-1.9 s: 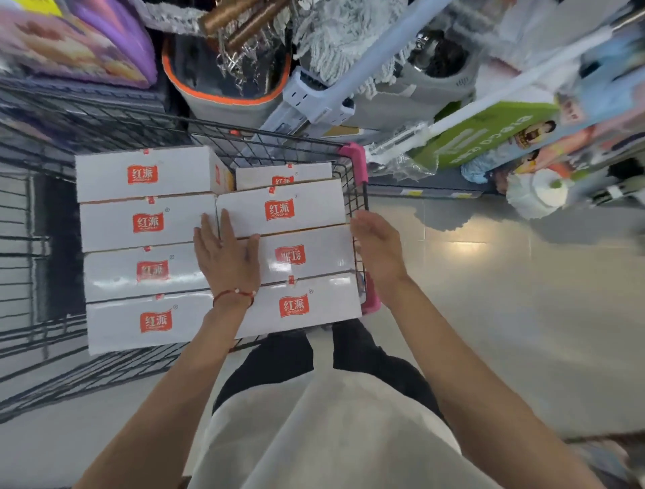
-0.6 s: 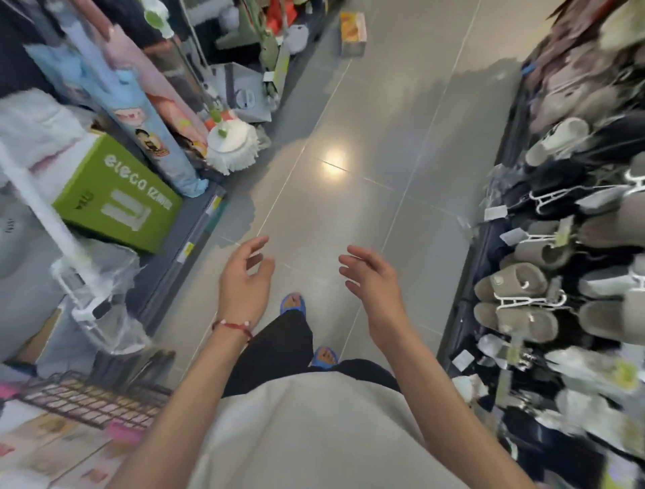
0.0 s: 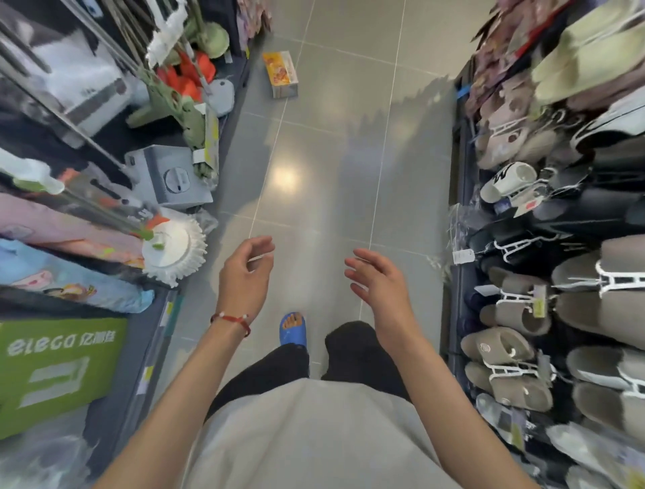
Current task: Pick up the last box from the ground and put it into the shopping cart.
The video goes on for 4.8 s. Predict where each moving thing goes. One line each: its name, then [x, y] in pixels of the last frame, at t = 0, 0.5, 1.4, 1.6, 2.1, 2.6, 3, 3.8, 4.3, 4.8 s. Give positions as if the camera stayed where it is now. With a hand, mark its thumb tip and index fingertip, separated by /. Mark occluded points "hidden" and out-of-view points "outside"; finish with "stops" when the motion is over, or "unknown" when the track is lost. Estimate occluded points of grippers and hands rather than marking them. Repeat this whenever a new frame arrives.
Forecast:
left hand: [268, 257]/[272, 240] [293, 102]/[296, 88] outside outside outside outside outside outside [310, 54]/[310, 57] [285, 72]/[286, 88]
right hand: [357, 264]/[353, 252] [361, 104]/[357, 96] outside outside outside outside outside outside [293, 30]/[293, 30] [280, 60]/[278, 61]

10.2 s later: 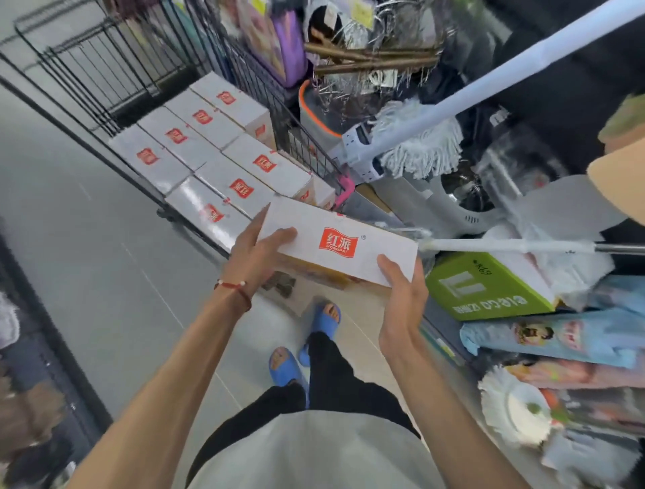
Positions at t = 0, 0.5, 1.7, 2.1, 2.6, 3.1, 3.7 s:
orange and white snack box: [338, 247] [368, 152] [290, 126] [287, 143] stops
left hand: [288, 223]/[278, 204] [337, 121]/[336, 108] [272, 104]/[269, 113] [254, 128]/[254, 116] [248, 144]/[258, 128] [249, 190]/[262, 159] [240, 212]/[254, 174]
right hand: [380, 261]/[394, 241] [399, 178]/[422, 169] [308, 126]/[332, 124] [304, 163]/[322, 166] [304, 170]/[319, 172] [295, 184]/[317, 195] [257, 220]/[277, 213]

